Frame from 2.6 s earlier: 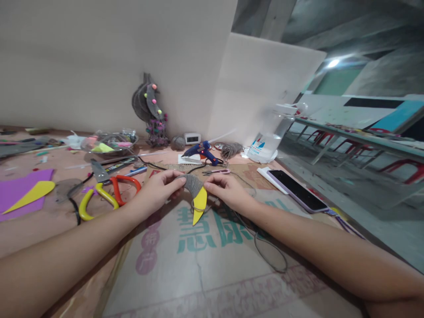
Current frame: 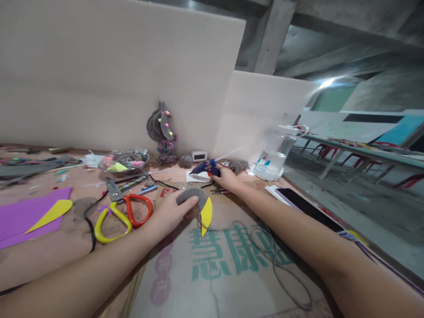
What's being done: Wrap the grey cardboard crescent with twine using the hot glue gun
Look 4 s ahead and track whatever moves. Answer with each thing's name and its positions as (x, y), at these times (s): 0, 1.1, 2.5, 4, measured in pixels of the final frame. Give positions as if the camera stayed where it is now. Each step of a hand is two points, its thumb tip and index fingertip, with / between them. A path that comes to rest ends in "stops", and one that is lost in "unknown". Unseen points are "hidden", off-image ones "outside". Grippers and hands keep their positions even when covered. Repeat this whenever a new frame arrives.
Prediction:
blue hot glue gun: (208, 167) (204, 165) (237, 214) (234, 218)
left hand: (197, 198)/(197, 200) (199, 199)/(198, 203) (196, 197)/(192, 207) (195, 197)/(191, 207)
right hand: (210, 176)/(211, 170) (202, 175)/(203, 174) (228, 225)/(232, 222) (226, 227)/(233, 224)

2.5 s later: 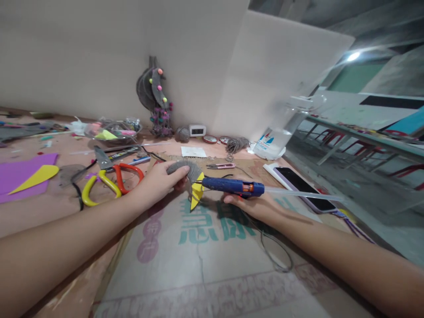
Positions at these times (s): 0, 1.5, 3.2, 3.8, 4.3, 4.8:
blue hot glue gun: (232, 186) (229, 190) (231, 187) (233, 183) (234, 180) (235, 178)
right hand: (221, 196)/(226, 194) (219, 198)/(227, 196) (221, 195)/(226, 193) (223, 191)/(226, 190) (225, 186)/(223, 185) (225, 184)/(223, 178)

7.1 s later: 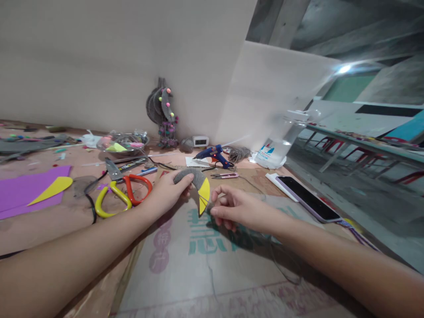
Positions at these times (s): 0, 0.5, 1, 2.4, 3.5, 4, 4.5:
yellow crescent partly wrapped in grey twine: (201, 183) (205, 191) (204, 193) (207, 199) (211, 197) (211, 194) (204, 192)
long strand of grey twine: (271, 246) (265, 245) (264, 243) (265, 244) (269, 241) (261, 237) (263, 239)
left hand: (193, 175)/(192, 184) (198, 184)/(195, 192) (198, 184)/(193, 193) (203, 190)/(201, 196) (203, 185)/(199, 197) (203, 183)/(199, 190) (199, 179)/(196, 184)
right hand: (210, 210)/(210, 203) (217, 189)/(216, 190) (217, 192)/(215, 195) (217, 191)/(215, 193) (216, 186)/(216, 195) (215, 184)/(215, 192) (223, 177)/(219, 176)

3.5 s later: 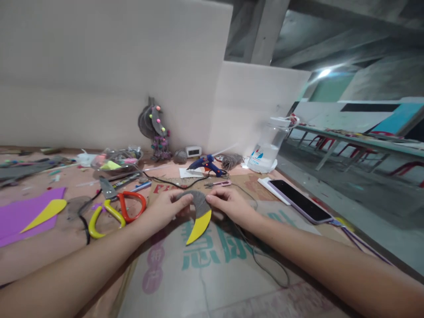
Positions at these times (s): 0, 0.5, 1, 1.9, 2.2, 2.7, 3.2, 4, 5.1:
yellow crescent partly wrapped in grey twine: (201, 208) (202, 205) (194, 203) (194, 195) (196, 196) (200, 196) (199, 200) (203, 185) (189, 189)
left hand: (193, 197)/(191, 209) (193, 195)/(191, 202) (189, 191)/(187, 196) (185, 185)/(183, 195) (186, 185)/(185, 197) (191, 192)/(188, 199) (190, 192)/(188, 204) (186, 186)/(183, 188) (185, 187)/(185, 194)
right hand: (205, 197)/(207, 205) (205, 195)/(206, 203) (212, 187)/(209, 187) (209, 195)/(211, 203) (205, 199)/(206, 205) (206, 198)/(207, 207) (205, 199)/(206, 207) (212, 192)/(214, 194) (212, 189)/(210, 177)

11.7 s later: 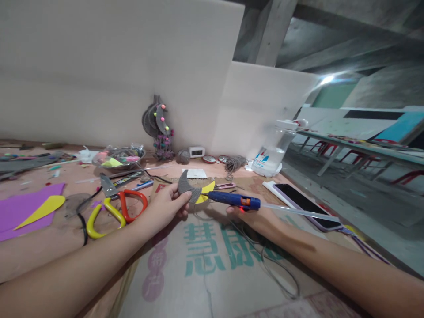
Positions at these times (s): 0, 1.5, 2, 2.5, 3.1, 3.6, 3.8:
yellow crescent partly wrapped in grey twine: (195, 194) (197, 196) (198, 195) (196, 196) (194, 192) (195, 199) (198, 204)
blue hot glue gun: (233, 200) (253, 167) (208, 156) (204, 162) stops
long strand of grey twine: (262, 252) (262, 252) (262, 252) (262, 252) (261, 252) (261, 270) (260, 268)
left hand: (194, 192)/(190, 197) (195, 192)/(193, 196) (194, 191)/(191, 197) (196, 192)/(192, 198) (194, 190)/(191, 195) (193, 194)/(192, 187) (196, 197)/(198, 196)
right hand: (226, 207)/(221, 195) (244, 175)/(238, 183) (206, 163)/(208, 162) (204, 167)/(207, 170) (214, 196)/(212, 193) (201, 222)/(199, 225) (206, 218)/(202, 218)

